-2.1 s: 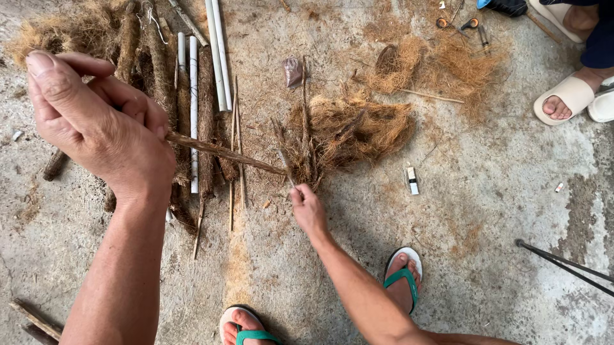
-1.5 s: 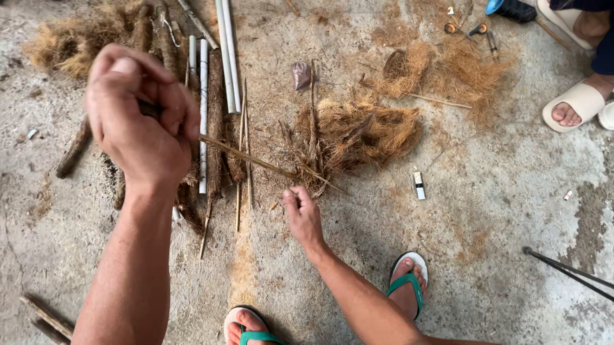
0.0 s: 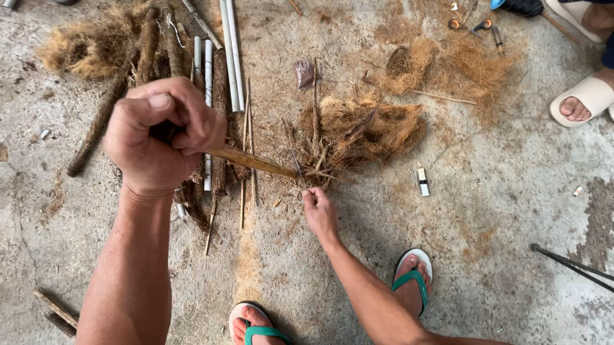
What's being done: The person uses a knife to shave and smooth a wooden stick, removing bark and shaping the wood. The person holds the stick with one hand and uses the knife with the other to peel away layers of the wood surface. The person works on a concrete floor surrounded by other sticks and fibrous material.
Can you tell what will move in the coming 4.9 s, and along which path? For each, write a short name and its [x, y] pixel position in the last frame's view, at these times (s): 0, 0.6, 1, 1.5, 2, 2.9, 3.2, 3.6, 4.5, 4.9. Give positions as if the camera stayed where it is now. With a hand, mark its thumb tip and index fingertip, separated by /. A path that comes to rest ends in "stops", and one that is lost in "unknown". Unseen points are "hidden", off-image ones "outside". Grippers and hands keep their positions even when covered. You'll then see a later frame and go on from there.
flat wooden stick: [228, 153] [219, 149] [213, 148] [200, 149] [178, 142] [183, 130] [206, 132] [204, 134] [203, 129] [217, 127]
black-handled knife: [303, 180] [301, 185] [294, 182] [306, 185] [323, 176] [282, 188] [255, 175] [298, 184] [300, 183] [304, 183]
left hand: [158, 95]/[188, 138] [139, 88]/[169, 122] [129, 89]/[160, 121] [97, 83]/[133, 113] [2, 86]/[53, 105] [35, 97]/[103, 99] [89, 104]/[145, 110] [84, 99]/[138, 104] [99, 84]/[134, 90] [123, 70]/[149, 81]
right hand: [305, 194]/[302, 197] [302, 198]/[304, 199] [298, 202]/[298, 203] [312, 196]/[308, 199] [327, 187]/[322, 192] [277, 198]/[278, 186] [254, 200]/[254, 180] [298, 201]/[301, 192] stops

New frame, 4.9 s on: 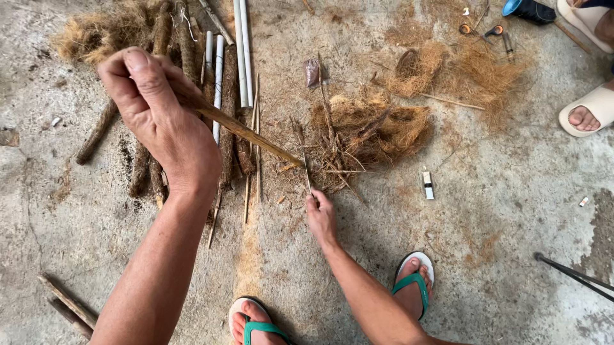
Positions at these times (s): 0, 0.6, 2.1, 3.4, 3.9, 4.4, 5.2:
flat wooden stick: [225, 121] [244, 123] [222, 129] [223, 122] [252, 114] [252, 120] [259, 123]
black-handled knife: [309, 180] [285, 168] [304, 177] [293, 171] [271, 167] [282, 153] [284, 150]
left hand: [136, 64]/[161, 75] [176, 70]/[194, 77] [133, 77]/[154, 72] [139, 78]/[159, 39] [226, 80]/[226, 70] [220, 83]/[216, 75] [238, 99]/[235, 92]
right hand: [307, 195]/[308, 187] [280, 175]/[278, 161] [303, 183]/[305, 174] [289, 182]/[289, 165] [273, 188]/[275, 156] [281, 176]/[285, 153] [284, 181]/[287, 157]

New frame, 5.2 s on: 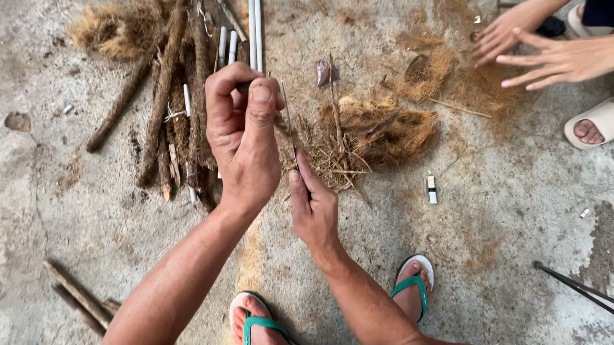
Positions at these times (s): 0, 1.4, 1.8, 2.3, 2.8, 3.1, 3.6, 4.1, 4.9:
flat wooden stick: [279, 121] [283, 133] [285, 140] [268, 118] [296, 103] [314, 100] [313, 96] [301, 102] [268, 115]
black-handled knife: [295, 151] [298, 153] [301, 151] [308, 157] [330, 140] [387, 151] [329, 173] [329, 176] [319, 180]
left hand: [262, 96]/[259, 90] [259, 109]/[256, 105] [268, 117]/[263, 106] [287, 117]/[282, 107] [321, 104]/[314, 98] [337, 105]/[333, 89] [338, 102]/[335, 85] [331, 103]/[326, 91] [244, 65]/[237, 51]
right hand: [293, 181]/[297, 158] [295, 172]/[302, 151] [306, 177]/[301, 154] [305, 171]/[304, 161] [326, 174]/[328, 157] [358, 199]/[367, 187] [326, 184]/[325, 173] [324, 185]/[320, 179] [319, 201]/[321, 198]

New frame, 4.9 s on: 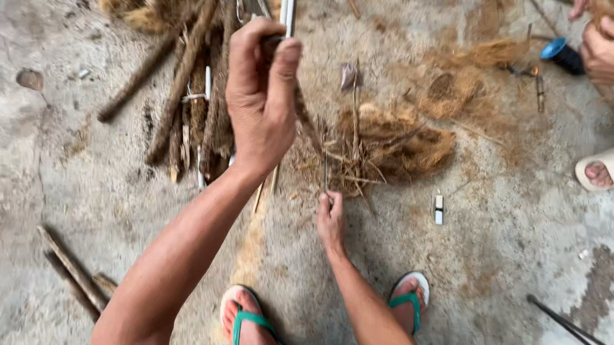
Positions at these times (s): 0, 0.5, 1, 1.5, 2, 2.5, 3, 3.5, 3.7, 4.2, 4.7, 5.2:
flat wooden stick: [301, 110] [212, 118] [201, 121] [200, 125] [191, 129] [266, 121] [291, 126] [300, 126] [317, 129] [319, 139] [318, 140] [311, 155]
black-handled knife: [326, 180] [326, 177] [345, 166] [331, 169] [324, 174] [315, 166] [322, 173] [330, 164] [329, 163] [337, 162] [322, 167] [322, 165]
left hand: [286, 57]/[280, 43] [241, 122]/[236, 125] [218, 126]/[216, 121] [222, 133]/[230, 136] [263, 169]/[268, 159] [293, 190]/[296, 164] [295, 194]/[305, 178] [298, 196]/[307, 183] [302, 202]/[305, 196] [305, 201]/[310, 189] [300, 200]/[303, 188] [297, 198]/[296, 184]
right hand: [324, 201]/[326, 198] [321, 195]/[322, 192] [332, 180]/[332, 184] [320, 191]/[321, 199] [316, 196]/[316, 203] [303, 196]/[302, 185] [307, 196]/[304, 198] [314, 187]/[310, 188] [307, 188]/[310, 182] [319, 184]/[315, 184] [307, 194]/[305, 191] [311, 190]/[310, 195]

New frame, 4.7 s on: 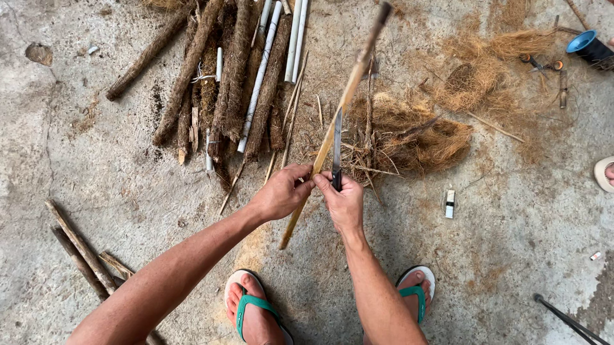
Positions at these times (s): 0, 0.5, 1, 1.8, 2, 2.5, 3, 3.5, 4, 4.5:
flat wooden stick: [335, 125] [326, 140] [296, 143] [260, 178] [235, 160] [227, 125] [225, 102] [220, 107] [193, 103] [189, 116]
black-handled knife: [337, 153] [337, 151] [381, 146] [332, 130] [311, 133] [376, 169] [341, 186] [320, 201] stops
pile of bark shavings: [361, 156] [361, 156] [361, 156] [361, 156] [361, 156] [361, 156] [361, 156] [340, 155] [341, 149] [320, 156]
left hand: [312, 186]/[315, 173] [308, 183]/[308, 169] [285, 170]/[289, 160] [276, 177]/[289, 154] [266, 158]/[270, 151] [269, 134]/[266, 134] [257, 122]/[249, 128] [250, 128]/[244, 138] [233, 127]/[228, 132] [212, 128]/[217, 132]
right hand: [319, 180]/[317, 176] [323, 176]/[321, 181] [357, 166]/[359, 180] [313, 144]/[305, 156] [304, 158]/[290, 163] [371, 186]/[379, 176] [338, 202]/[346, 187] [326, 180]/[342, 164] [312, 166]/[320, 141] [306, 169]/[313, 160]

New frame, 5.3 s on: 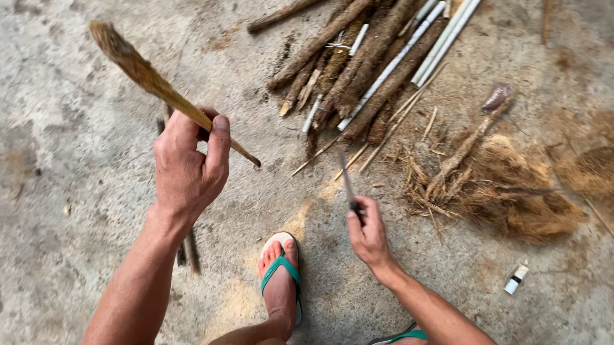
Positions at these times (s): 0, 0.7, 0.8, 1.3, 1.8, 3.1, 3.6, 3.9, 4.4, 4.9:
flat wooden stick: [192, 112] [99, 223] [78, 228] [114, 241] [100, 241] [94, 242] [113, 230] [112, 228] [107, 225] [102, 239]
black-handled knife: [350, 192] [199, 195] [205, 209] [114, 234] [174, 210] [231, 190] [247, 191] [269, 195] [141, 229] [184, 209]
left hand: [221, 118]/[217, 120] [15, 217]/outside outside [4, 317]/[62, 291] outside/[60, 289] outside/[63, 290] [50, 299]/[58, 316] [124, 263]/[37, 303] [82, 267]/[33, 301] outside/[35, 303]
right hand: [349, 214]/[352, 202] [209, 219]/[208, 197] [204, 224]/[205, 202] [159, 272]/[174, 262] [184, 233]/[200, 235] [233, 206]/[240, 210] [252, 204]/[259, 211] [268, 204]/[278, 211] [168, 262]/[186, 265] [198, 235]/[214, 243]

